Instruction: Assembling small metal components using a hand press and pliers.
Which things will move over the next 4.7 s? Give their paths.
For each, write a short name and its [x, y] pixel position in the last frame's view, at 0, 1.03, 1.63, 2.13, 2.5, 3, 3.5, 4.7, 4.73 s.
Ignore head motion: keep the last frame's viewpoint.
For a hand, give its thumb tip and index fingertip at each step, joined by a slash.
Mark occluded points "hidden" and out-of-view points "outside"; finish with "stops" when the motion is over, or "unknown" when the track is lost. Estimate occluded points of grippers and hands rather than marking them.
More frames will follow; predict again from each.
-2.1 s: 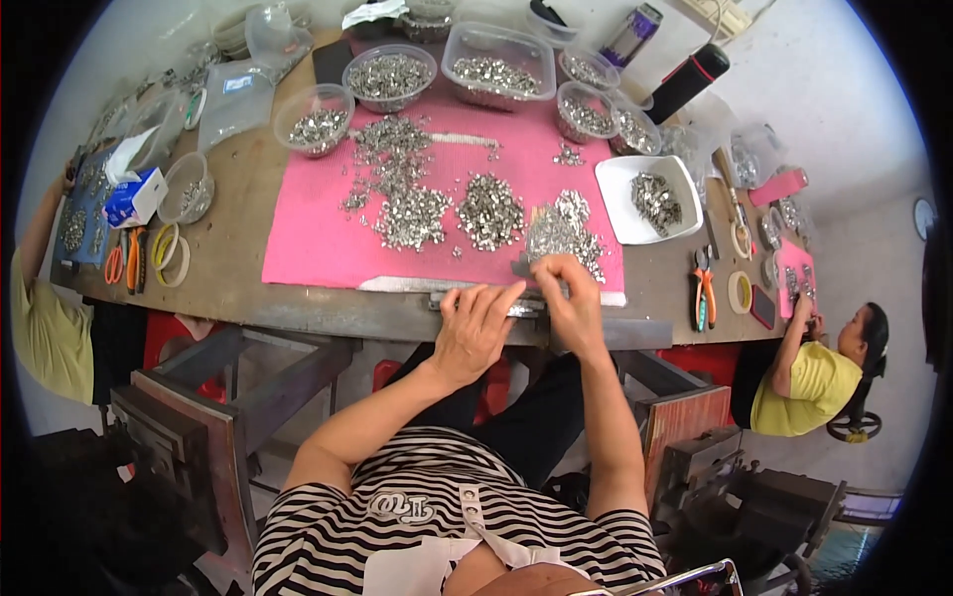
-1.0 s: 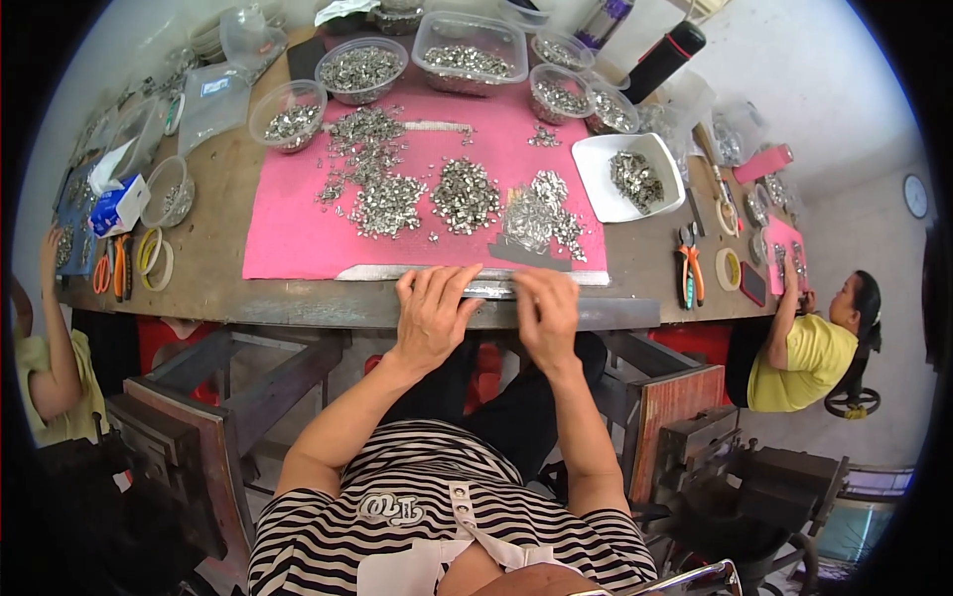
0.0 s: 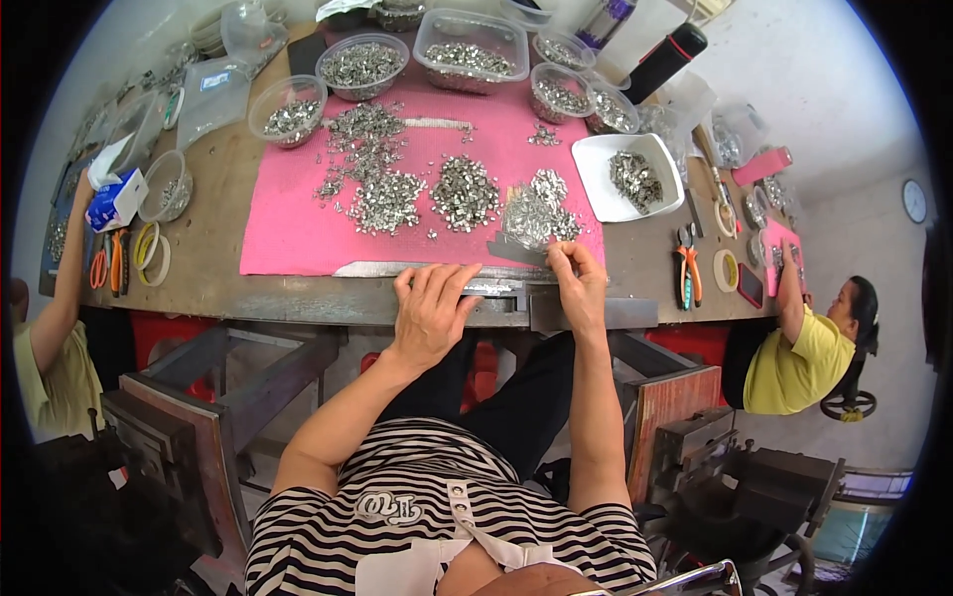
slotted steel die block: [468, 299] [462, 291] [467, 289] [465, 288] [481, 295] [686, 431] [682, 446] [689, 451] [689, 452]
left hand: [474, 299]/[475, 264] [478, 298]/[480, 263] [472, 298]/[476, 263] [437, 300]/[428, 259] [440, 299]/[439, 272] [678, 396]/[695, 385] [699, 435]/[711, 430] unknown
right hand: [551, 250]/[549, 253] [501, 285]/[504, 281] [496, 294]/[495, 283] [514, 308]/[521, 271] [531, 335]/[545, 296] [665, 470]/[686, 469] [671, 474]/[683, 485] outside outside

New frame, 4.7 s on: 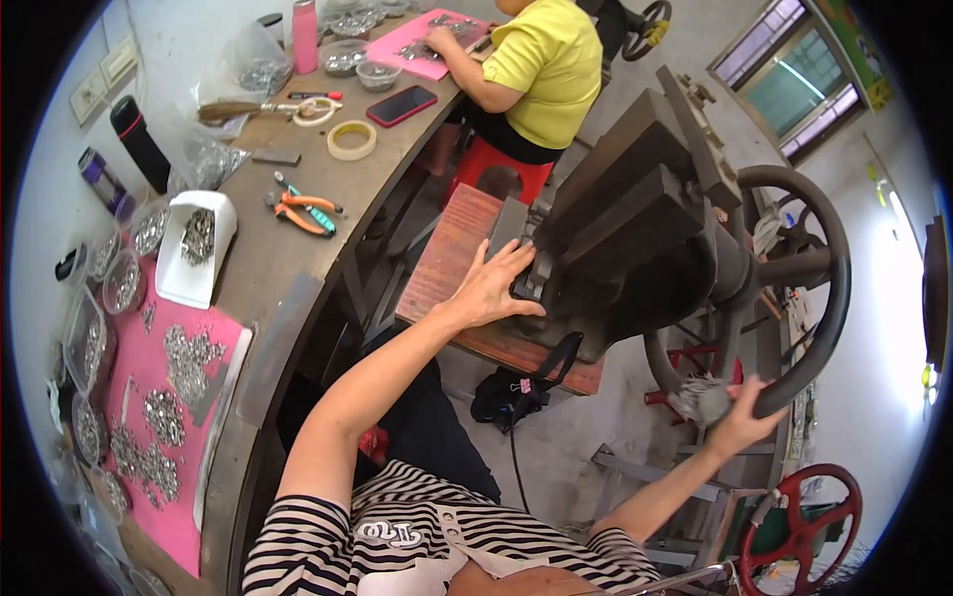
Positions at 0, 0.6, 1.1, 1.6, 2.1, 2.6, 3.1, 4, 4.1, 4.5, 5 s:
slotted steel die block: [536, 274] [550, 273] [553, 282] [447, 310] [277, 421] [258, 418] [254, 422] stops
dark iron press handwheel: [752, 288] [764, 297] [764, 300] [758, 308] [758, 308] hidden hidden hidden hidden hidden hidden
left hand: [540, 323]/[533, 256] [541, 295]/[536, 235] [536, 286]/[548, 251] [432, 329]/[424, 308] [268, 447]/[248, 438] [240, 443]/[221, 431] [229, 504]/[214, 497] [244, 456]/[210, 448] [243, 456]/[211, 449] [240, 434]/[222, 422] [236, 350]/[234, 347]
right hand: [790, 372]/[799, 371] [805, 351]/[817, 350] [856, 292]/[869, 280] [466, 334]/[474, 289] [291, 405]/[259, 396] [263, 418]/[233, 393] [260, 418]/[235, 391] [246, 412]/[232, 410] [238, 412]/[224, 414] [231, 278]/[224, 272] [264, 326]/[255, 325]

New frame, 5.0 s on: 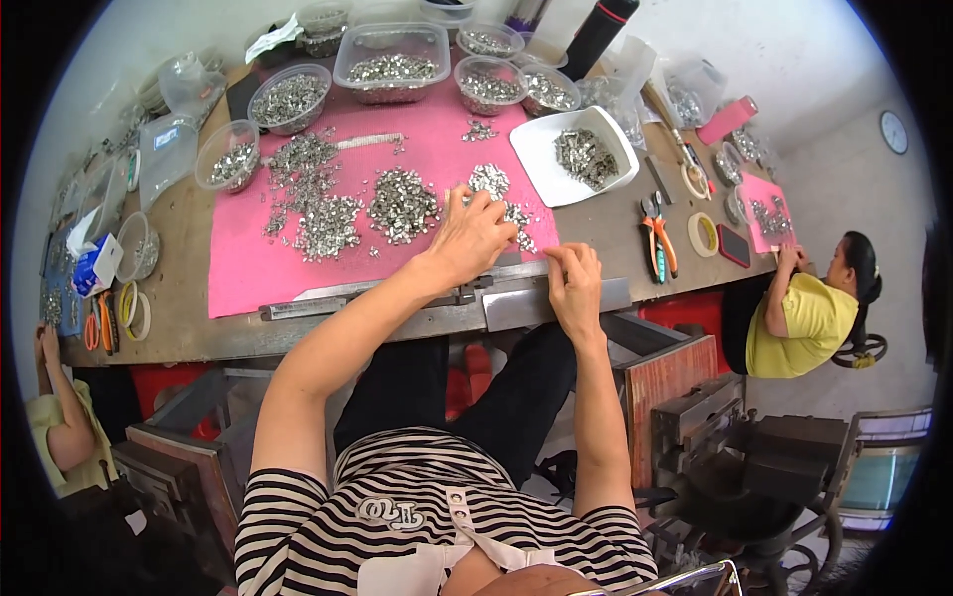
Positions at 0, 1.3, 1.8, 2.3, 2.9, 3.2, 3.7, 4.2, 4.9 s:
left hand: [505, 242]/[505, 238] [438, 289]/[438, 281] [438, 288]/[438, 279] [422, 278]/[422, 271] [332, 267]/[330, 261] [321, 262]/[319, 257] stops
right hand: [548, 260]/[546, 251] [459, 288]/[460, 281] [534, 256]/[538, 249] [532, 249]/[538, 247] [448, 291]/[449, 284] [446, 295]/[444, 284] [484, 265]/[477, 253] [516, 183]/[517, 183] [524, 194]/[521, 190]

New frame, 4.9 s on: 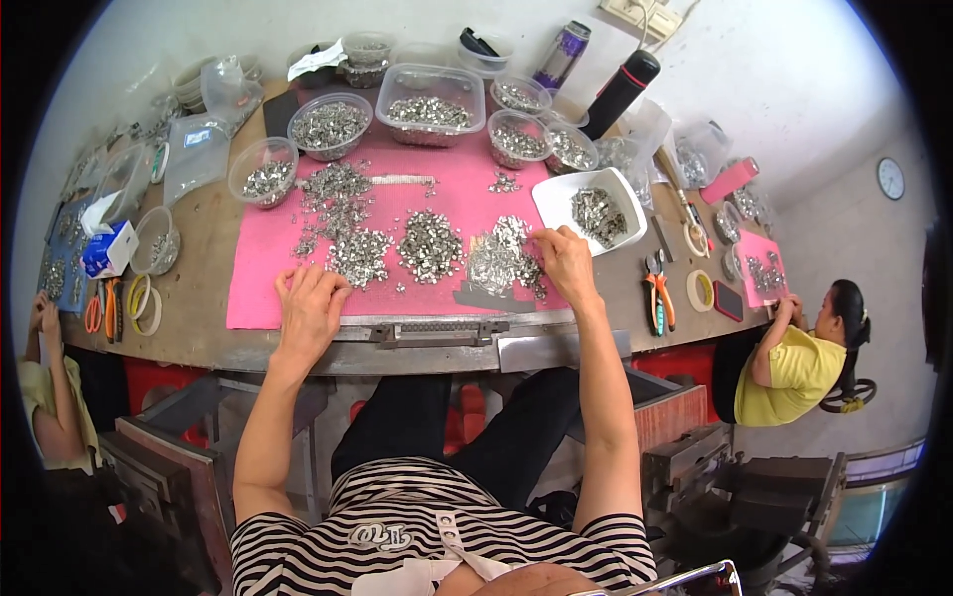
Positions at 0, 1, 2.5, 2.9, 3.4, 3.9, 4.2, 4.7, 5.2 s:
left hand: [344, 289]/[341, 288] [403, 328]/[400, 321] [372, 317]/[364, 275] [396, 332]/[390, 291] [376, 304]/[372, 299] [364, 287]/[358, 285] [389, 299]/[379, 294] [384, 295]/[377, 294] [379, 297]/[378, 293]
right hand: [540, 243]/[538, 239] [487, 327]/[489, 321] [430, 296]/[415, 278] [424, 312]/[404, 294] [422, 294]/[414, 287] [423, 294]/[417, 286] [415, 291]/[412, 285] [413, 289]/[416, 284] [432, 327]/[431, 321]

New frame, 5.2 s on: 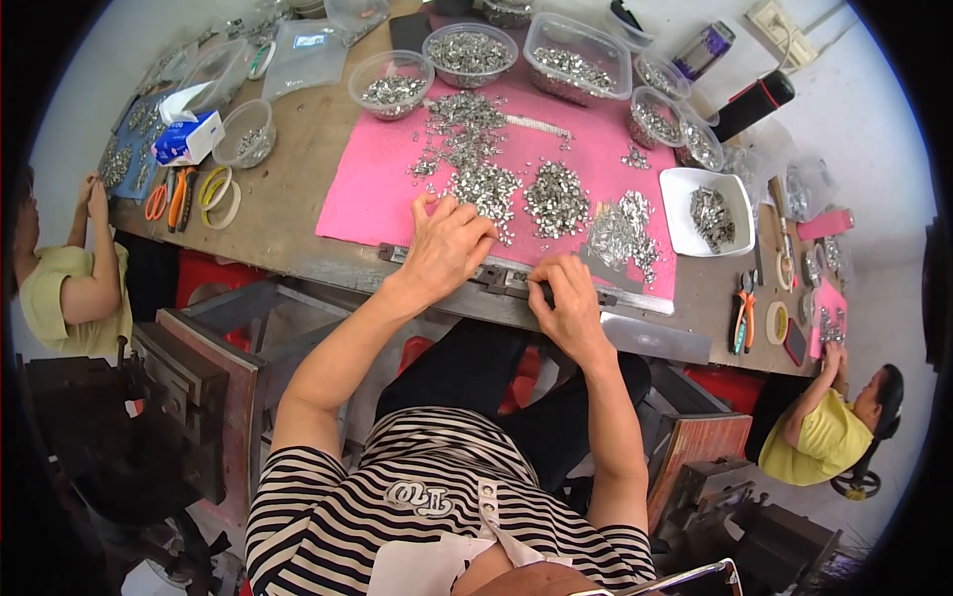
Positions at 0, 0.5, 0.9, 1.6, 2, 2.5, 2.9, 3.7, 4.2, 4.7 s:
left hand: [487, 240]/[487, 235] [480, 236]/[480, 231] [499, 265]/[499, 258] [522, 284]/[525, 276] [508, 272]/[509, 265] [493, 237]/[495, 233] [488, 235]/[489, 231] [499, 242]/[494, 234] [483, 238]/[484, 235] [488, 241]/[486, 238]
right hand: [535, 284]/[537, 277] [521, 240]/[523, 235] [515, 229]/[521, 229] [528, 229]/[523, 225] [511, 231]/[515, 227] [544, 276]/[547, 271] [545, 289]/[546, 281] [533, 251]/[525, 243] [527, 244]/[530, 239] [547, 288]/[551, 280]

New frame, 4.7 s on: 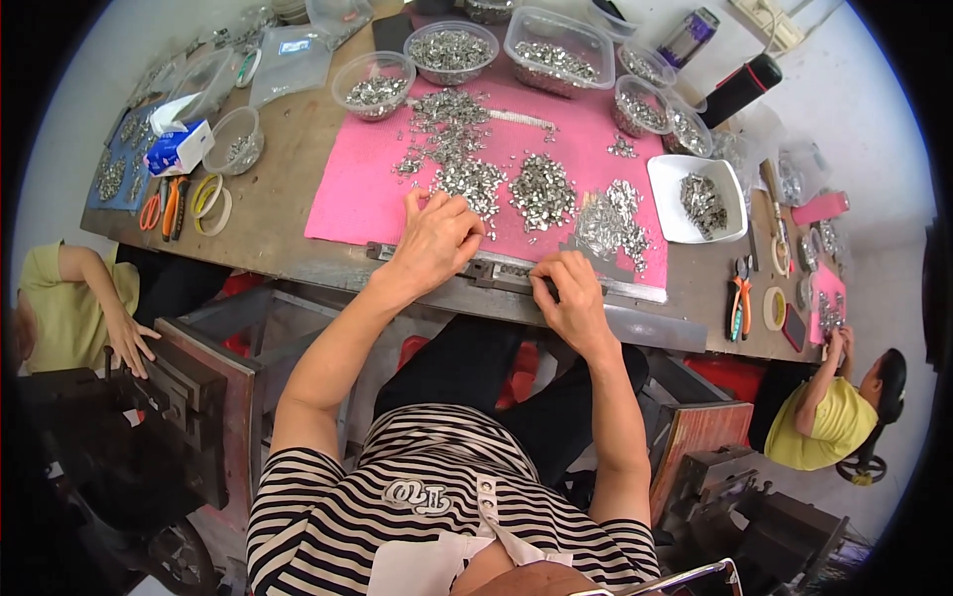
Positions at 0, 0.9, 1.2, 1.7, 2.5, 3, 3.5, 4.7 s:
right hand: [537, 280]/[540, 273] [507, 245]/[504, 239] [503, 241]/[503, 235] [504, 244]/[505, 237] [555, 270]/[559, 265] [546, 283]/[546, 275] [510, 240]/[498, 228] [557, 270]/[563, 267]

